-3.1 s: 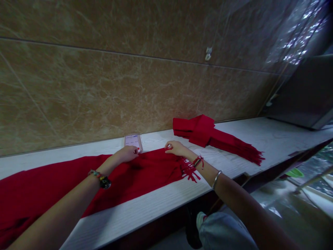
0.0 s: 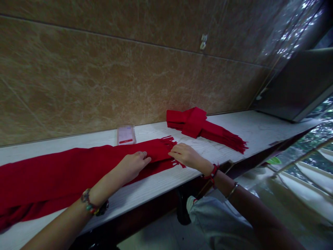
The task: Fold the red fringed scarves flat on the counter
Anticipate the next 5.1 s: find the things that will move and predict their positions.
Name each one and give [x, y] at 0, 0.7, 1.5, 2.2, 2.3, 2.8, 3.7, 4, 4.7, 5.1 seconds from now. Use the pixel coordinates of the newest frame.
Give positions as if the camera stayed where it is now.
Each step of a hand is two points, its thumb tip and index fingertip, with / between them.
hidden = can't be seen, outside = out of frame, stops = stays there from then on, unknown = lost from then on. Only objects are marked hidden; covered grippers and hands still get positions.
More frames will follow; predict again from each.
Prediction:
long red fringed scarf: [73, 175] [79, 175] [80, 174] [81, 174] [79, 173] [82, 174] [82, 174] [77, 176] [81, 174] [84, 175]
left hand: [141, 161]/[148, 161] [134, 172]/[144, 170] [157, 163]/[158, 153] [158, 166]/[156, 152] unknown
right hand: [172, 156]/[168, 157] [175, 160]/[171, 160] [172, 157]/[167, 158] [172, 152]/[169, 155] [180, 149]/[178, 151] [186, 157]/[186, 162] [173, 147]/[168, 148] [175, 144]/[174, 147] [172, 137]/[171, 140] [169, 136]/[168, 138]

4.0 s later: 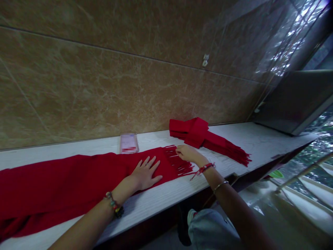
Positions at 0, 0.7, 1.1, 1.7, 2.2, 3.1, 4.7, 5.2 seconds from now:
long red fringed scarf: [78, 184] [82, 183] [84, 184] [83, 184] [82, 184] [78, 185] [81, 189] [78, 191]
right hand: [179, 153]/[177, 156] [175, 147]/[174, 149] [172, 145]/[171, 147] [172, 144]/[170, 145] [166, 149]/[165, 143] [172, 168]/[165, 159] [138, 180]/[135, 164] [114, 200]/[109, 178]

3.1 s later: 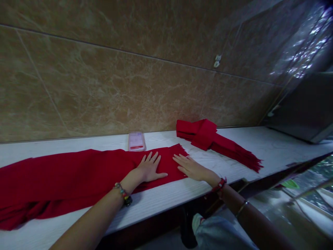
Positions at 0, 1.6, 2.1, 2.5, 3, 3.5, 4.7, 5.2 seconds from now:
long red fringed scarf: [91, 177] [93, 181] [91, 182] [91, 184] [84, 176] [90, 172] [60, 181] [63, 190]
right hand: [178, 168]/[172, 158] [145, 177]/[143, 161] [123, 193]/[119, 173] [125, 191]/[121, 171] [159, 160]/[157, 152] [180, 160]/[177, 149] [166, 189]/[164, 173] [156, 178]/[157, 175]

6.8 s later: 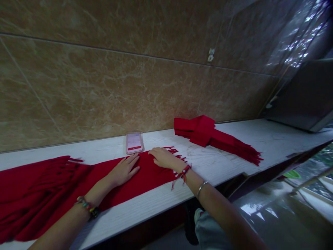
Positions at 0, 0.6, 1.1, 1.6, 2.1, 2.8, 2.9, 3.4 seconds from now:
right hand: [155, 159]/[150, 155] [160, 169]/[156, 171] [166, 164]/[161, 158] [183, 157]/[178, 154] [191, 159]/[188, 163] [180, 170]/[177, 175] [185, 168]/[185, 173] [169, 151]/[165, 153]

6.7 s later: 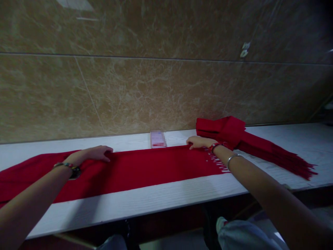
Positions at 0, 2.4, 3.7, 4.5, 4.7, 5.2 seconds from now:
long red fringed scarf: [101, 175] [110, 180] [116, 177] [125, 173] stops
right hand: [191, 149]/[189, 148] [214, 164]/[205, 165] [191, 168]/[188, 157] [223, 168]/[216, 166] [225, 164]/[218, 162] [225, 168]/[221, 167]

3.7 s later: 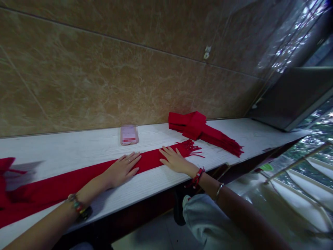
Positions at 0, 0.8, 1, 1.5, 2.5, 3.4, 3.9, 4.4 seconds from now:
long red fringed scarf: [70, 183] [84, 176] [88, 175] [85, 176] [91, 173] [104, 170] [102, 171] [99, 172]
left hand: [139, 168]/[142, 157] [151, 168]/[155, 160] [152, 164]/[156, 161] [147, 164]/[154, 163] [158, 162]/[158, 152] stops
right hand: [161, 160]/[159, 150] [188, 157]/[182, 156] [189, 153]/[184, 152] [189, 157]/[186, 156] [177, 155]/[174, 147] [208, 150]/[207, 154] [206, 149]/[205, 152] [198, 147]/[197, 150]

